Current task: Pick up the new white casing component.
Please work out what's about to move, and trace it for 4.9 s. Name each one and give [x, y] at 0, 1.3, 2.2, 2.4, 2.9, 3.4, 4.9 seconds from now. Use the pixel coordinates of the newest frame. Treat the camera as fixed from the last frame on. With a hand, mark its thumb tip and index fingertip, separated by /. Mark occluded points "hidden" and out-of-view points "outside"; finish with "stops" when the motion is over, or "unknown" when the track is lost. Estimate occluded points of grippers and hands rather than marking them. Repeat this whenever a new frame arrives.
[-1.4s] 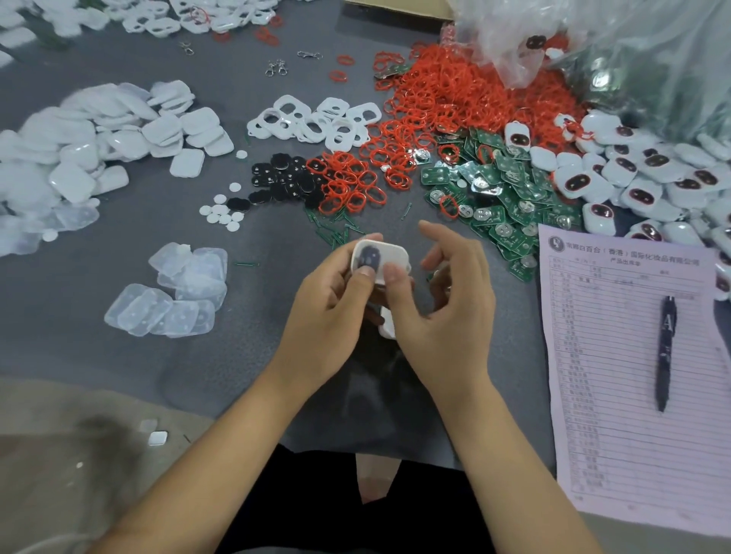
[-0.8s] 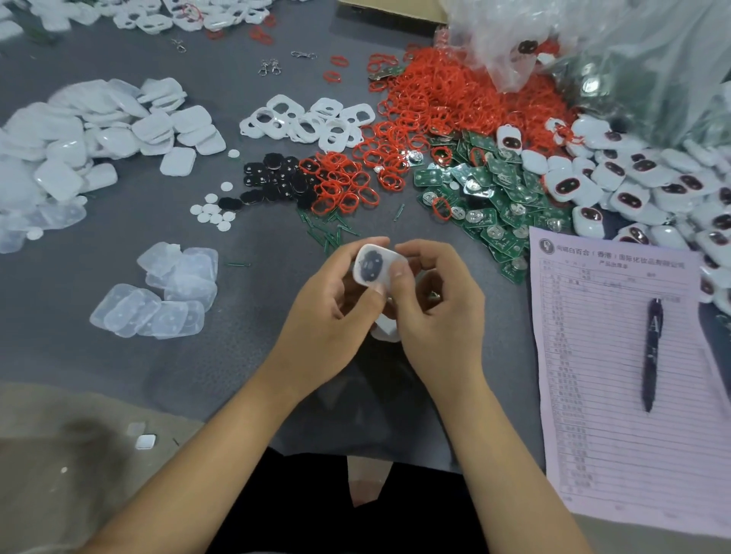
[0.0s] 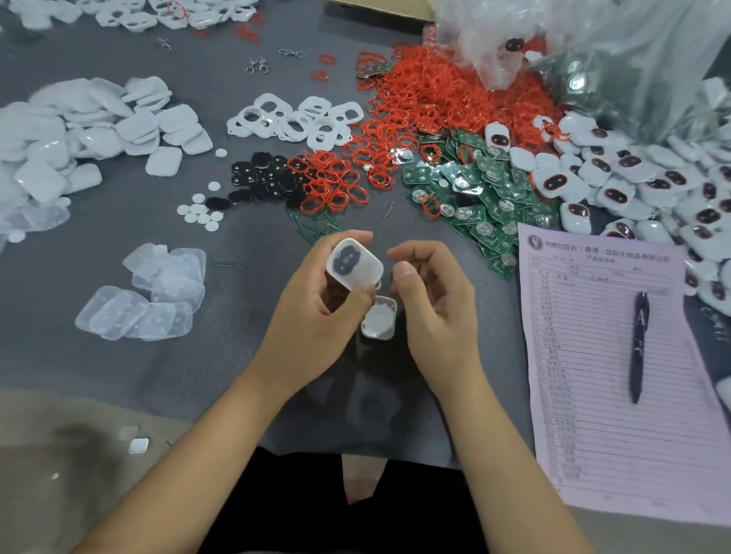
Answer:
white front casing with black and red window: [354, 265] [365, 279] [373, 262] [374, 265] [373, 267] [374, 265] [378, 276]
green circuit board with coin battery: hidden [428, 280] [380, 263] [378, 265] [374, 267] [374, 267] [377, 276]
left hand: [366, 285]/[372, 240] [384, 277]/[378, 275] [345, 259]/[377, 241] [346, 263]/[379, 243] [346, 265]/[384, 246] [347, 264]/[383, 248] [363, 283]/[380, 256]
right hand: [401, 265]/[391, 261] [417, 281]/[425, 255] [379, 269]/[391, 247] [382, 267]/[388, 242] [382, 268]/[390, 241] [385, 263]/[392, 231] [392, 272]/[387, 263]

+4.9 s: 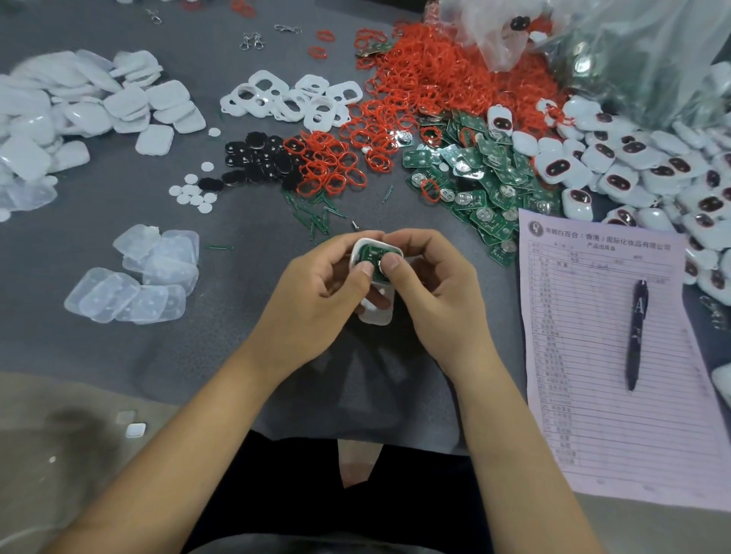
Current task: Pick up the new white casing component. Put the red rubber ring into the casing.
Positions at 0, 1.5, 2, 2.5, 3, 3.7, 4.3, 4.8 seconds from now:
white front casing with black and red window: [376, 260] [371, 263] [341, 240] [341, 240] [358, 235] [368, 245] [365, 247] [350, 259]
green circuit board with coin battery: [375, 260] [370, 262] [345, 240] [344, 240] [358, 236] [368, 245] [366, 249] [349, 260]
white back cover: [377, 306] [377, 306] [377, 306] [395, 282] [425, 256] [430, 249] [437, 255] [445, 269]
left hand: [360, 267]/[378, 240] [359, 259]/[380, 240] [338, 230]/[354, 221] [330, 227]/[352, 225] [327, 246]/[366, 229] [335, 246]/[378, 239] [350, 232]/[379, 240] [357, 255]/[366, 258]
right hand: [390, 257]/[386, 246] [386, 258]/[382, 251] [453, 248]/[439, 250] [405, 268]/[409, 268] [439, 253]/[435, 252] [443, 260]/[433, 243] [437, 254]/[436, 256] [439, 265]/[458, 273]

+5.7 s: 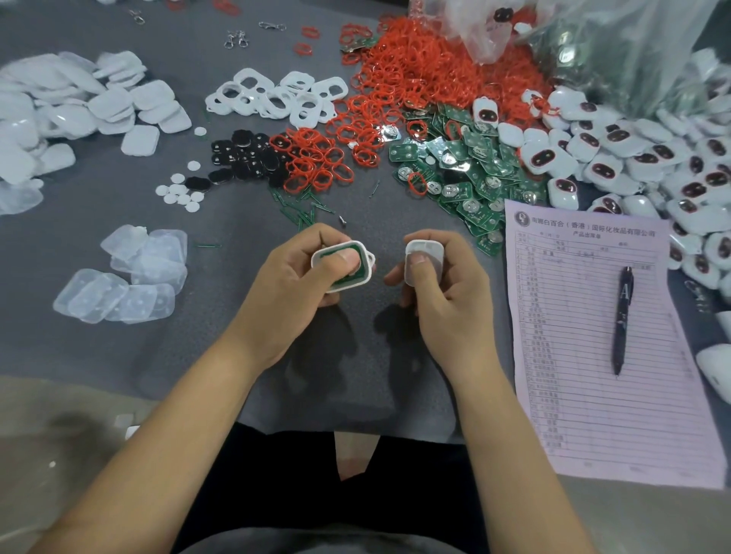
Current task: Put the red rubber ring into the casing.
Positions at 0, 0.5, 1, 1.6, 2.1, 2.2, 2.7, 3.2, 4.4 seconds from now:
white front casing with black and red window: [343, 266] [343, 264] [336, 253] [358, 251] [373, 252] [380, 254] [382, 266] [388, 268] [381, 254]
green circuit board with coin battery: [343, 266] [341, 265] [336, 254] [358, 252] [368, 253] hidden hidden hidden hidden
white back cover: [424, 262] [421, 262] [421, 259] [424, 236] [398, 252] [395, 254] [394, 264] [394, 263] [383, 248]
left hand: [354, 253]/[357, 260] [339, 246]/[357, 245] [331, 228]/[364, 234] [351, 226]/[377, 225] [350, 236]/[400, 234] [353, 235]/[406, 234] [354, 236]/[398, 232] [372, 243]/[398, 232] [359, 238]/[381, 234]
right hand: [419, 255]/[409, 247] [418, 257]/[407, 247] [429, 263]/[407, 222] [424, 248]/[425, 212] [381, 262]/[403, 230] [378, 264]/[399, 231] [387, 277]/[397, 246] [381, 279]/[387, 241] [393, 250]/[389, 240]

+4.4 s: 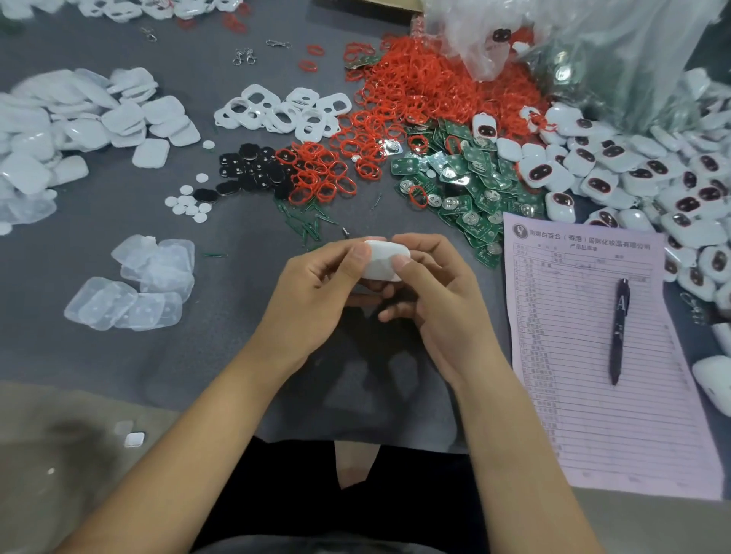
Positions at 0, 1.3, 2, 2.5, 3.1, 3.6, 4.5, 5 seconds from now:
left hand: [362, 249]/[383, 245] [391, 284]/[384, 246] [383, 274]/[388, 250] [369, 264]/[375, 242] [369, 269]/[373, 236] [371, 262]/[379, 251] [377, 266]/[382, 253] [383, 283]/[382, 261]

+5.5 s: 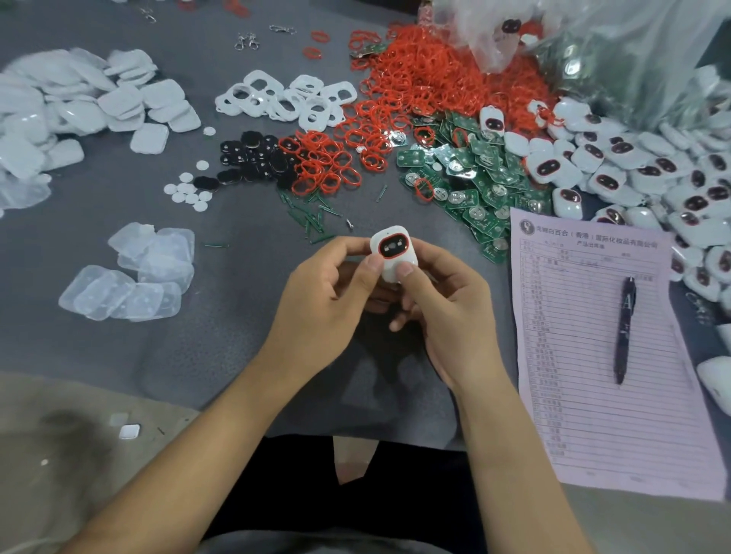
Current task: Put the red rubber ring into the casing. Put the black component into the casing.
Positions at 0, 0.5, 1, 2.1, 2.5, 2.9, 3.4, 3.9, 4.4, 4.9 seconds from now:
white front casing with black and red window: [394, 252] [386, 260] [390, 270] [394, 252] [500, 266] [569, 389] hidden hidden hidden hidden
left hand: [373, 260]/[383, 253] [373, 256]/[380, 251] [380, 267]/[386, 264] [374, 251]/[378, 247] [492, 276]/[479, 280] [547, 251]/[575, 282] [493, 258]/[503, 269] [298, 264]/[302, 264] [128, 282]/[105, 256] [128, 258]/[114, 232]
right hand: [398, 266]/[392, 244] [395, 263]/[388, 258] [401, 261]/[392, 256] [397, 260]/[390, 248] [512, 270]/[495, 260] [600, 362]/[595, 360] [528, 271]/[525, 280] [316, 266]/[312, 269] [211, 260]/[202, 254] [203, 263]/[177, 237]

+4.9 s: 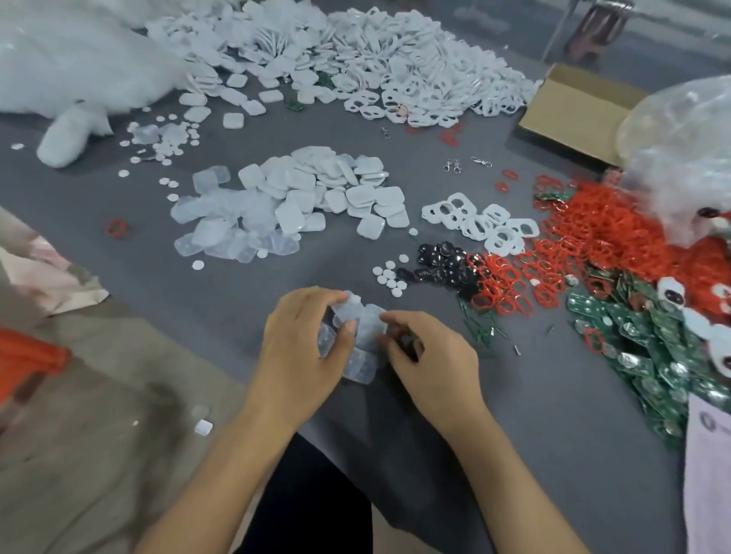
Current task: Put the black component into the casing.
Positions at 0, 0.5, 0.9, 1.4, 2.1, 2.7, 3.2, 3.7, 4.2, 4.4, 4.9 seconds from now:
translucent plastic insert: [371, 324] [389, 335] [407, 321] [430, 307] [450, 282] [459, 280] [451, 311] [426, 320] [436, 330] [440, 341] [439, 337]
second white back cover: [371, 226] [371, 226] [380, 225] [382, 253] [445, 289] [457, 285] [448, 315] [425, 325] [433, 334] [438, 345] [437, 340]
white front casing with oval cutout: [500, 240] [500, 240] [500, 240] [500, 240] [500, 240] [501, 237] [462, 312] [427, 328] [434, 359] [439, 374] [437, 370]
black oval component: hidden hidden hidden hidden hidden hidden hidden hidden [484, 325] [477, 354] [444, 355]
left hand: [347, 323]/[346, 301] [385, 228]/[380, 212] [387, 230]/[376, 223] [388, 249]/[383, 257] [441, 268]/[469, 275] [463, 285]/[478, 265] [447, 282]/[481, 295] [434, 317]/[445, 301] [439, 358]/[452, 312] [440, 355]/[453, 322] [414, 330]/[448, 328]
right hand: [389, 342]/[381, 316] [409, 321]/[395, 325] [424, 305]/[411, 301] [448, 300]/[438, 299] [459, 282]/[465, 271] [506, 230]/[513, 239] [471, 318]/[473, 308] [471, 295]/[480, 278] [487, 331]/[490, 321] [489, 353]/[485, 356] [463, 356]/[462, 350]

